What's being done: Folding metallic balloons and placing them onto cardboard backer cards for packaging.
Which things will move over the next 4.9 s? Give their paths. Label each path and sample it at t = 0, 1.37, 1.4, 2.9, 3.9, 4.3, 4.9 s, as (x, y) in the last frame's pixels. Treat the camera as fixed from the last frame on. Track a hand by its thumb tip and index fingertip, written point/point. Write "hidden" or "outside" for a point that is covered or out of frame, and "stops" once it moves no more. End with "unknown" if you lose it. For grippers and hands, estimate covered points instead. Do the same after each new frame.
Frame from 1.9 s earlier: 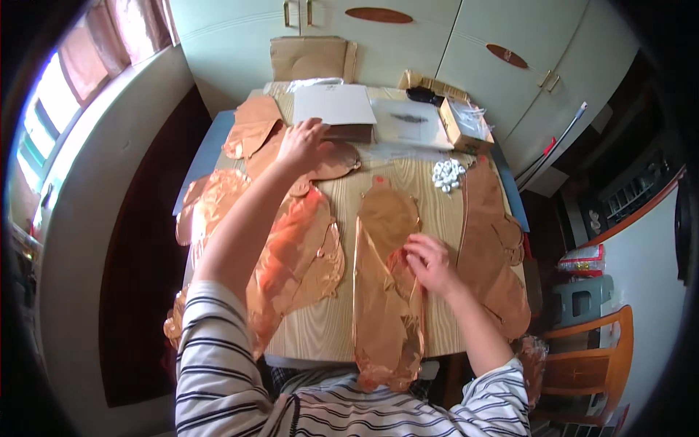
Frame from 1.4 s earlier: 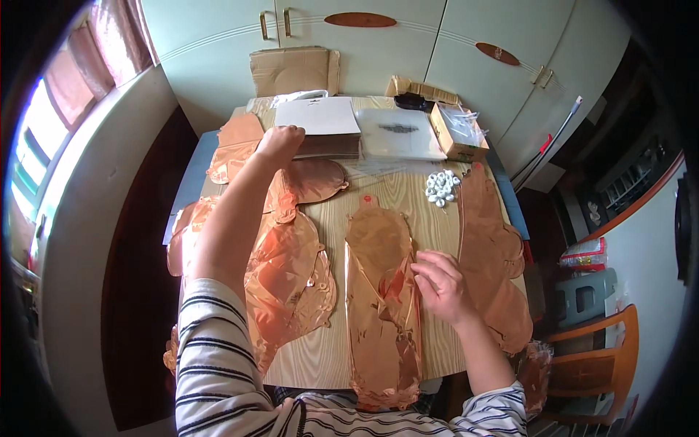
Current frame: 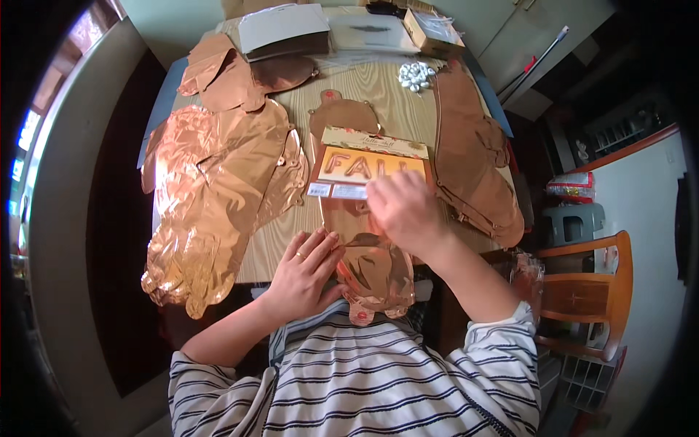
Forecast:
copper foil letter balloon bundle: (358, 216) (364, 279) (365, 280) (365, 286) (393, 184) (370, 206) (364, 198)
FALL printed cardboard backer card: (369, 167) (360, 234) (360, 234) (355, 236) (428, 198) (386, 233) (381, 223)
left hand: (340, 286)/(341, 246) (323, 279)/(321, 269) (323, 277)/(320, 271) (331, 287)/(331, 273) (335, 279)/(310, 239) (344, 237)/(310, 189) (329, 215)/(303, 169)
right hand: (380, 203)/(377, 190) (396, 273)/(396, 259) (394, 273)/(395, 259) (400, 270)/(402, 260) (438, 245)/(434, 242) (410, 253)/(397, 250) (394, 266)/(390, 250)

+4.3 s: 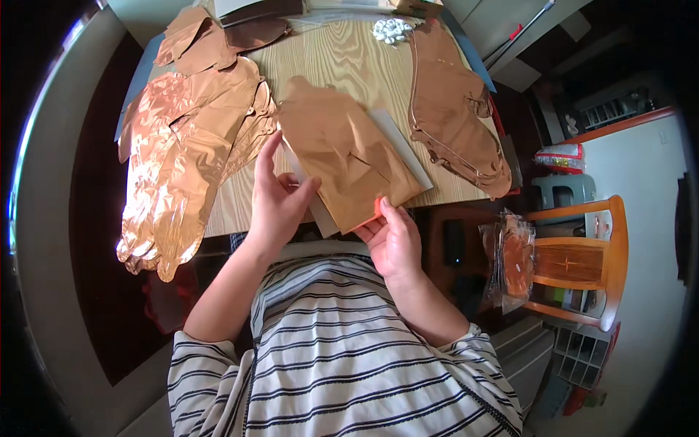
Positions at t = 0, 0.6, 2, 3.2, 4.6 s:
copper foil letter balloon bundle: (344, 153) (339, 143) (351, 144) (348, 178) (336, 174)
FALL printed cardboard backer card: (358, 173) (349, 161) (346, 173) (333, 197) (329, 199)
left hand: (315, 181)/(278, 134) (299, 160)/(272, 116) (386, 239)/(396, 193) (321, 250)/(330, 210) (324, 250)/(343, 221)
right hand: (388, 196)/(373, 195) (370, 211)/(364, 191) (410, 199)/(408, 206) (390, 208)/(389, 213) (389, 207)/(387, 211)

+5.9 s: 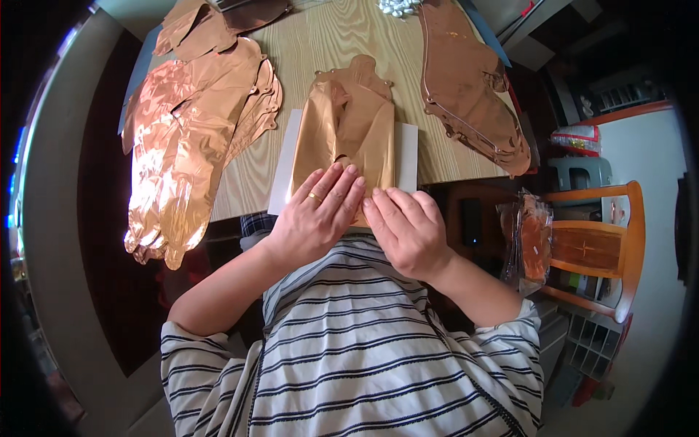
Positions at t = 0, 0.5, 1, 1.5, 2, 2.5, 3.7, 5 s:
copper foil letter balloon bundle: (347, 137) (334, 111) (335, 112) (350, 109) (353, 109) (351, 101) (368, 114) (312, 120)
FALL printed cardboard backer card: (344, 169) (344, 131) (347, 136) (356, 137) (356, 137) (356, 137) (356, 137) (403, 117)
left hand: (344, 210)/(356, 177) (299, 177)/(306, 160) (304, 199)/(317, 177) (300, 118)/(306, 77) (305, 128)/(308, 86) (325, 153)/(341, 114) (371, 99)/(375, 56) (310, 188)/(309, 161)
right hand: (378, 220)/(374, 198) (394, 166)/(391, 149) (378, 205)/(358, 170) (347, 223)/(331, 176) (344, 221)/(335, 168) (332, 226)/(322, 174) (334, 217)/(342, 161) (449, 150)/(447, 151)

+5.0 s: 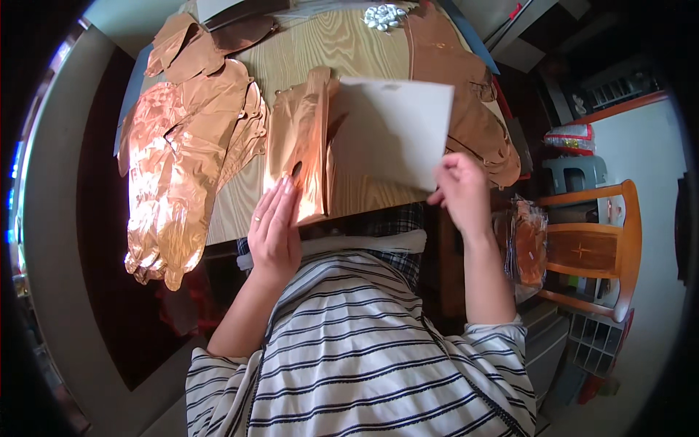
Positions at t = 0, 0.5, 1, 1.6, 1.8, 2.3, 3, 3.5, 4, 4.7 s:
copper foil letter balloon bundle: (299, 144) (327, 151) (321, 148) (316, 144) (316, 143) (318, 143) (312, 140) (312, 140) (309, 141) (316, 134)
FALL printed cardboard backer card: (391, 133) (313, 189) (318, 187) (326, 182) stops
left hand: (300, 211)/(297, 186) (331, 223)/(340, 194) (331, 217)/(336, 189) (330, 216)/(337, 187) (328, 215)/(335, 187) (327, 214)/(333, 185) (273, 218)/(274, 202) (270, 201)/(278, 195) (277, 212)/(280, 212) (284, 200)/(289, 206)
right hand: (437, 166)/(435, 167) (397, 214)/(404, 223) (373, 192)/(379, 207) (367, 185)/(373, 204) (380, 197)/(383, 202) (378, 204)/(374, 208) (380, 188)/(382, 192) (381, 189)/(383, 192) (378, 189)/(378, 195) (376, 183)/(385, 190)

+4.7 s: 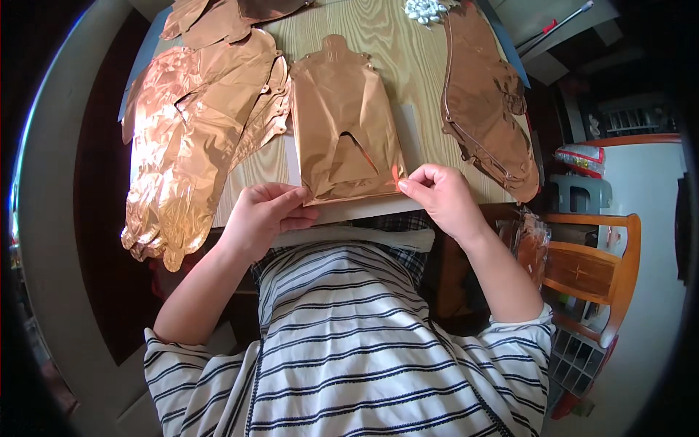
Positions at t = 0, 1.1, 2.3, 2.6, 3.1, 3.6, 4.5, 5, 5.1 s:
left hand: (303, 188)/(306, 195) (302, 177)/(310, 187) (313, 187)/(315, 187) (316, 194)/(316, 198) (311, 214)/(301, 200) (333, 247)/(351, 195) (363, 163)/(378, 117) (348, 236)/(370, 182) (332, 243)/(352, 189)
right hand: (400, 182)/(407, 190) (406, 176)/(414, 182) (406, 175)/(411, 173) stops

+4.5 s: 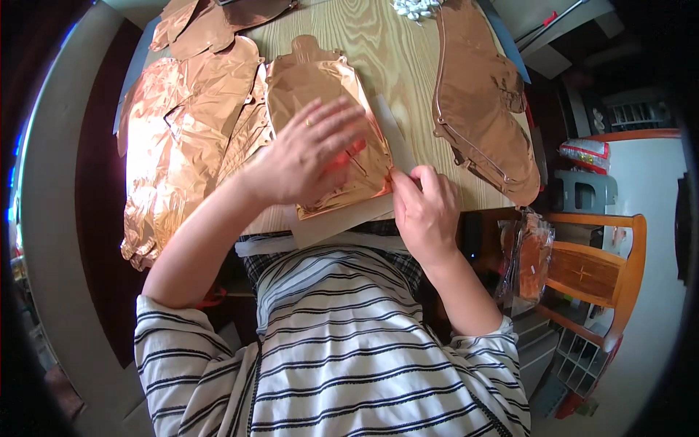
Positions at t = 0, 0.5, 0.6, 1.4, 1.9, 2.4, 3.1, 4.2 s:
left hand: (350, 172)/(363, 123) (337, 246)/(358, 191) (321, 253)/(339, 198) (319, 192)/(322, 165) (367, 174)/(395, 149) (346, 167)/(369, 122) (344, 242)/(364, 189) (311, 214)/(319, 193)
right hand: (398, 185)/(397, 177) (400, 181)/(397, 175) (400, 180)/(397, 176) (402, 181)/(398, 172) (401, 183)/(397, 172) (399, 182)/(396, 172) (367, 226)/(378, 184) (371, 210)/(375, 177)

